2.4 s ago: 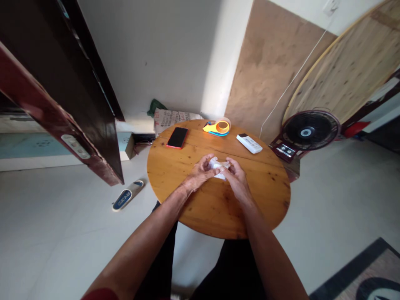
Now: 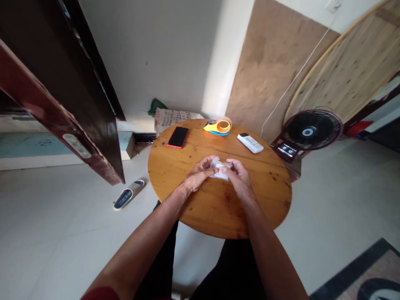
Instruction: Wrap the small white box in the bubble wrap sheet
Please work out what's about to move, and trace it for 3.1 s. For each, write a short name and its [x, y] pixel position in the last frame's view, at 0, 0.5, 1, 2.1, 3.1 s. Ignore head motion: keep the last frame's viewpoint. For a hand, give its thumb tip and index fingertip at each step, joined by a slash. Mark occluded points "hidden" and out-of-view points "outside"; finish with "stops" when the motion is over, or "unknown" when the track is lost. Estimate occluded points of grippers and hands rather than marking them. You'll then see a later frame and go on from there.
left hand: [221, 170]/[218, 159] [218, 168]/[216, 157] [219, 165]/[214, 155] [226, 179]/[222, 160] [223, 181]/[224, 163]
right hand: [224, 168]/[227, 162] [235, 163]/[232, 160] [225, 169]/[226, 165] [241, 164]/[237, 164] [231, 168]/[232, 162]

